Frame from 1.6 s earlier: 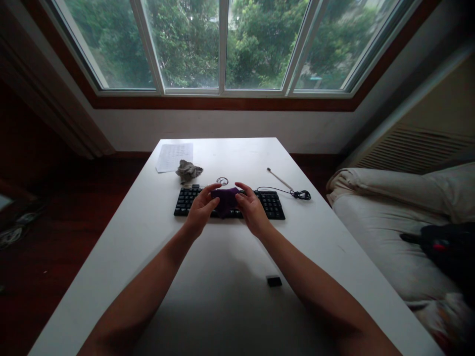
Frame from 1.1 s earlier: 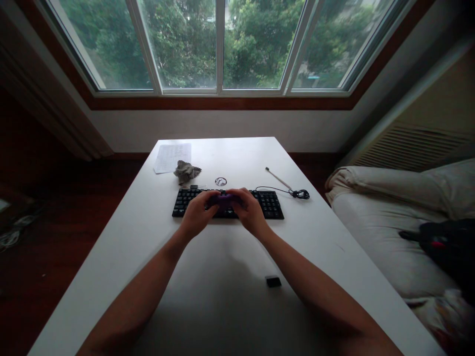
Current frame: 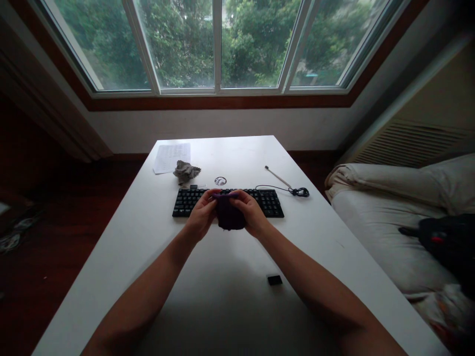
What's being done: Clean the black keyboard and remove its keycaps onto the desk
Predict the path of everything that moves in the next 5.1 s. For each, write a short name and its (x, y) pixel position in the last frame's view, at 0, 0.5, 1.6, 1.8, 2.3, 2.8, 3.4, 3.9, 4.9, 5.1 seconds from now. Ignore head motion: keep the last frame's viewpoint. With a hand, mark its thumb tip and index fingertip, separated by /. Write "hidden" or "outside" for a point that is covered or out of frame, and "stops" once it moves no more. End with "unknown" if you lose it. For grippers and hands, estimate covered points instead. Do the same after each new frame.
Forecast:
purple cleaning cloth: (230, 212) (229, 208) (176, 188) (175, 192) (193, 207) (178, 187) (204, 190) (196, 186) (255, 186) (224, 182)
left hand: (220, 199)/(219, 191) (220, 199)/(224, 200) (186, 213)/(178, 193) (186, 214)/(179, 197) (186, 215)/(178, 194) (185, 215)/(178, 198) stops
right hand: (230, 200)/(230, 197) (226, 201)/(228, 192) (181, 185)/(178, 185) (180, 190)/(178, 191) (200, 205)/(195, 207) (184, 186)/(183, 182) (208, 189)/(206, 188) (196, 188)/(198, 184) (256, 185)/(257, 184) (226, 183)/(228, 179)

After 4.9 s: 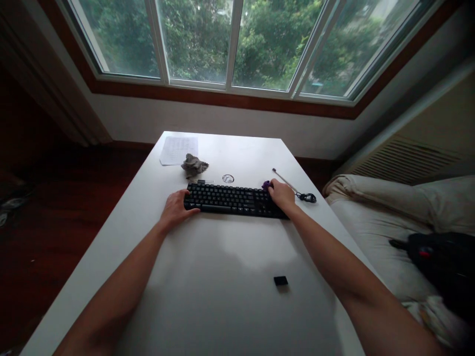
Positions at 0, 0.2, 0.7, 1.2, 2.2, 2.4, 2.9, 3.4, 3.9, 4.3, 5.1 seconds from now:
purple cleaning cloth: (267, 186) (238, 180) (193, 188) (260, 190) (194, 185) (190, 189) (207, 188) (205, 204) (217, 186) (218, 206) (226, 201)
right hand: (269, 185)/(269, 185) (240, 180)/(241, 177) (198, 185)/(197, 186) (263, 192)/(264, 191) (200, 185)/(195, 185) (193, 194)/(190, 193) (208, 191)/(202, 190) (206, 203)/(201, 204) (219, 188)/(213, 187) (220, 207)/(213, 209) (229, 205)/(223, 204)

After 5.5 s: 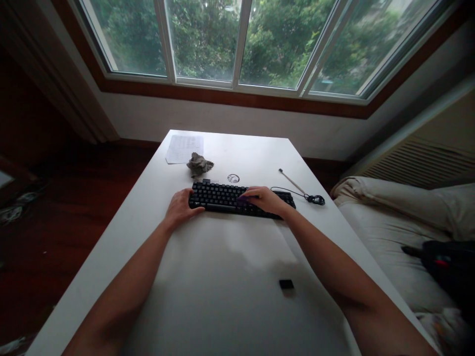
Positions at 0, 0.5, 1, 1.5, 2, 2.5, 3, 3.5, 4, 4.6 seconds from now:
purple cleaning cloth: (243, 200) (241, 206) (254, 191) (251, 212) (255, 200) (268, 205) (276, 200) (271, 217) (292, 204) (290, 218)
right hand: (248, 198)/(239, 199) (247, 211)/(237, 208) (259, 194)/(250, 189) (259, 214)/(250, 209) (260, 206)/(250, 200) (275, 210)/(264, 205) (285, 207)/(272, 203) (280, 223)/(267, 218) (297, 208)/(288, 200) (300, 229)/(287, 219)

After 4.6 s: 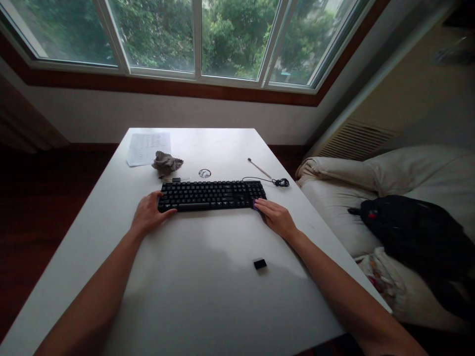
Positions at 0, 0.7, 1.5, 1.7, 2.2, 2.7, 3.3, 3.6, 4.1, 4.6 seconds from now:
purple cleaning cloth: (256, 204) (255, 191) (262, 187) (262, 194) (267, 198) (258, 197) (176, 202) (165, 203) (215, 201) (213, 189)
right hand: (265, 212)/(254, 205) (263, 198)/(252, 191) (267, 192)/(258, 186) (269, 199)/(258, 192) (273, 199)/(264, 193) (262, 200)/(252, 194) (181, 205)/(170, 205) (170, 210)/(162, 210) (223, 207)/(210, 206) (219, 191)/(208, 189)

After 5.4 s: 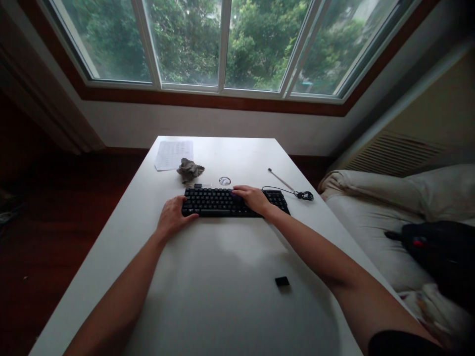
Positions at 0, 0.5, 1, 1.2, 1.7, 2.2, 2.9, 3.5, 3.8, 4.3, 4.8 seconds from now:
purple cleaning cloth: (235, 193) (284, 198) (292, 176) (280, 175) stops
black keyboard: (235, 203) (235, 203) (235, 203) (235, 203) (235, 204) (237, 216) stops
small black rectangular block: (282, 282) (282, 282) (282, 282) (282, 282) (282, 282) (282, 282) (300, 224) (302, 215) (299, 217) (295, 220) (291, 223)
left hand: (195, 214)/(187, 200) (196, 215)/(187, 201) (197, 214)/(188, 199) (197, 213)/(188, 199) (192, 206)/(188, 201) (184, 206)/(180, 207) (185, 208)/(182, 207) (185, 207)/(182, 206) (184, 207)/(182, 207) (181, 206)/(180, 206) (180, 205)/(181, 205)
right hand: (243, 196)/(231, 193) (294, 204)/(283, 196) (299, 173)/(297, 170) (289, 174)/(287, 171) (284, 204)/(283, 198) (296, 267)/(289, 255) (310, 225)/(303, 217) (300, 218)/(300, 209) (299, 220)/(294, 217) (283, 207)/(280, 205) (200, 186)/(197, 178)

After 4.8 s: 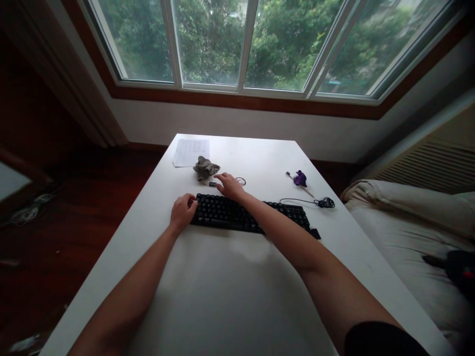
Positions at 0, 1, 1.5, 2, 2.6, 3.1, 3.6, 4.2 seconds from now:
crumpled grey rag: (206, 168) (175, 173) stops
wire keycap puller with dark handle: (213, 185) (208, 184) (206, 184) (213, 181) (205, 186) (198, 190) (201, 189) (207, 190)
left hand: (196, 202)/(196, 202) (194, 201)/(194, 200) (193, 201)/(194, 199) (193, 201)/(193, 192) (194, 201)/(196, 195) stops
right hand: (216, 185)/(214, 177) (182, 176)/(179, 172) (206, 183)/(208, 181) (212, 181)/(213, 182) (203, 182)/(206, 181) (196, 189)/(196, 188) (197, 188)/(197, 189) (207, 186)/(204, 189)

